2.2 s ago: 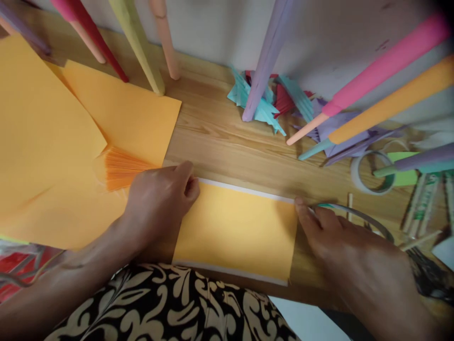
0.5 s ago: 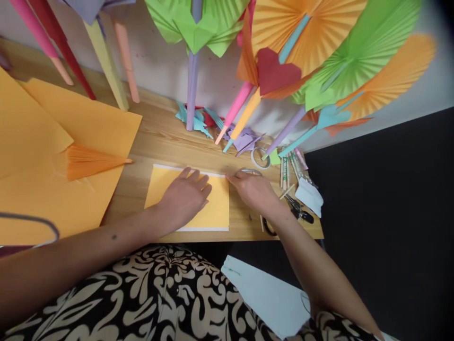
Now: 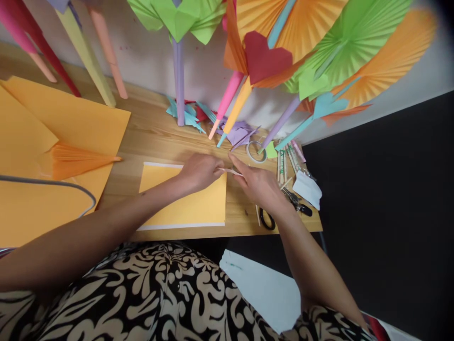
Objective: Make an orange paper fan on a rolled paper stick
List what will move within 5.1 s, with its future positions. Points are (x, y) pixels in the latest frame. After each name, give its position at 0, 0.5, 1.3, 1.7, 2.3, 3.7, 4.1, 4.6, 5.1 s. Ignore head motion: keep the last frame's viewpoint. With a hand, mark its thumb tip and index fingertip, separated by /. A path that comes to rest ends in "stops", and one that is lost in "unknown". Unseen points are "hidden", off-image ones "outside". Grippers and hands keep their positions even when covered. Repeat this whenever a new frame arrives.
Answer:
thin white tape roll with green core: (245, 176) (238, 168) stops
large black scissors: (264, 210) (264, 210) (262, 210) (235, 197) (231, 197) (219, 217) stops
left hand: (221, 169)/(220, 174) (220, 173)/(218, 175) (221, 170)/(220, 174) (224, 168)/(219, 173) (223, 168)/(220, 172) (218, 178)/(215, 184) (212, 180)/(216, 178) (157, 163)/(167, 160) (142, 164)/(159, 158)
right hand: (237, 176)/(231, 156) (288, 194)/(284, 184) (263, 216)/(253, 204) (234, 196)/(227, 204) (227, 197)/(225, 205) (228, 182)/(228, 170) (221, 183)/(225, 169) (245, 187)/(250, 175) (232, 191)/(234, 176)

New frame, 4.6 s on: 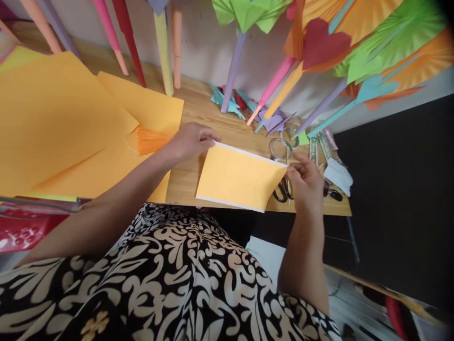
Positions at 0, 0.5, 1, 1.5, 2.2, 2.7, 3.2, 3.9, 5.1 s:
small orange paper sheet with white taped edges: (238, 177) (224, 181) (227, 181) (229, 179) (220, 183) (221, 181) (225, 183) stops
thin white tape roll with green core: (279, 150) (279, 150) (279, 150) (279, 150) (279, 150) (279, 150) (279, 150) (302, 141) (279, 163)
large black scissors: (281, 185) (281, 185) (281, 185) (281, 185) (281, 185) (281, 185) (292, 183) (315, 193) (300, 190)
left hand: (214, 143)/(220, 142) (200, 145)/(210, 140) (202, 146)/(210, 143) (206, 147)/(213, 134) (205, 143)/(211, 132) (206, 145)/(213, 139) (258, 164)/(260, 167) (280, 161)/(293, 157) (267, 173)/(262, 177)
right hand: (289, 167)/(293, 156) (273, 171)/(273, 159) (292, 178)/(291, 169) (272, 171)/(268, 162) (221, 149)/(214, 145) (276, 168)/(269, 161) (283, 189)/(284, 178) (306, 197)/(295, 188) (298, 189)/(300, 179)

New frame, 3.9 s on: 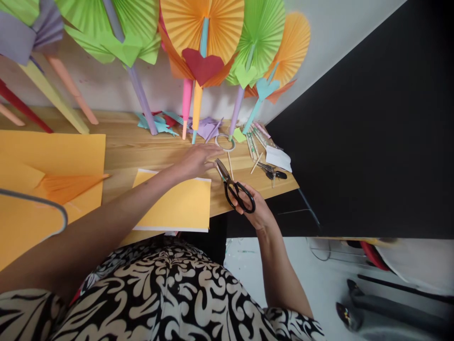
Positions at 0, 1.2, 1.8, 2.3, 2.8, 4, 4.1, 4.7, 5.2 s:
thin white tape roll with green core: (224, 143) (195, 169) (167, 182) (153, 187) (163, 192) hidden hidden hidden hidden
large black scissors: (233, 188) (235, 186) (156, 182) stops
left hand: (216, 165)/(225, 158) (184, 184)/(185, 189) (109, 202)/(119, 196) (112, 211)/(114, 216) (114, 225)/(111, 237) (106, 234)/(120, 229) stops
right hand: (238, 191)/(232, 184) (237, 184)/(237, 174) (146, 206)/(154, 207) (122, 215)/(133, 217) (130, 211)/(137, 212) (124, 208)/(132, 218) (123, 208)/(131, 217) (125, 201)/(135, 208) (123, 198)/(130, 208)

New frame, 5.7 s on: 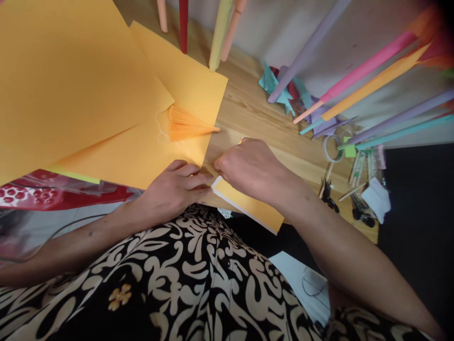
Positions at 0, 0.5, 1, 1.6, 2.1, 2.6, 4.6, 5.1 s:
small orange paper sheet with white taped edges: (254, 189) (257, 198) stops
thin white tape roll with green core: hidden hidden hidden hidden hidden (238, 176) hidden (272, 159)
right hand: (228, 165)/(230, 177) (240, 164)/(248, 177) (231, 173)/(236, 183) (231, 167)/(235, 178) (229, 168)/(234, 178) (231, 179)/(235, 181) unknown

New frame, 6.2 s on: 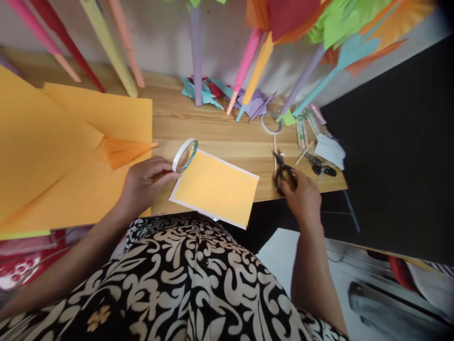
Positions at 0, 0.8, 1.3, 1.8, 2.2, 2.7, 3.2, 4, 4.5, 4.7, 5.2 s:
thin white tape roll with green core: (185, 155) (183, 153) (178, 150) (174, 146) (163, 135) (176, 157) (172, 160) (172, 156) (243, 148) (296, 151) (289, 161)
large black scissors: (283, 172) (206, 191) (200, 188) (202, 189) (200, 189) (200, 190) (202, 186) (265, 171) (259, 166) stops
left hand: (179, 174)/(179, 175) (180, 173)/(180, 172) (177, 170)/(178, 171) (174, 165)/(174, 167) (162, 158)/(161, 160) (161, 173)/(167, 176) (156, 170)/(162, 173) (163, 166)/(167, 169) (177, 168)/(181, 157) (145, 168)/(152, 162) (159, 186)/(168, 182)
right hand: (283, 181)/(290, 171) (207, 201)/(202, 180) (201, 197)/(197, 179) (202, 195)/(197, 179) (197, 196)/(196, 179) (195, 205)/(199, 181) (198, 204)/(200, 174) (266, 173)/(271, 156) (256, 161)/(248, 155) (293, 155)/(292, 146) (236, 166)/(232, 164)

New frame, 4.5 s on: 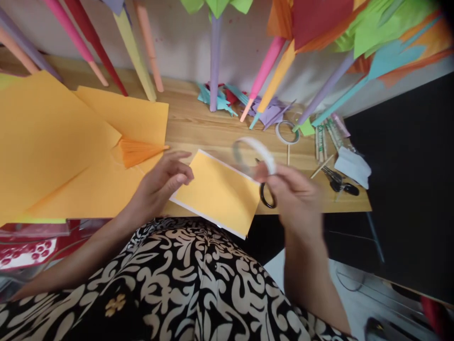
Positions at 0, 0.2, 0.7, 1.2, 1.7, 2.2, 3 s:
small orange paper sheet with white taped edges: (218, 193) (218, 193) (215, 192) (209, 194) (200, 188) (209, 186) (205, 179)
thin white tape roll with green core: (254, 159) (314, 165) (304, 175) stops
left hand: (185, 174)/(190, 162) (155, 170)/(162, 164) (166, 189)/(176, 185) (167, 169)/(176, 166) (177, 150)/(174, 159) (174, 154)/(180, 146) (168, 236)/(182, 231)
right hand: (267, 174)/(259, 167) (309, 170)/(309, 159) (246, 175)/(242, 173) (232, 176)/(233, 177) (235, 170)/(234, 173) (252, 168)/(247, 165) (206, 228)/(194, 206)

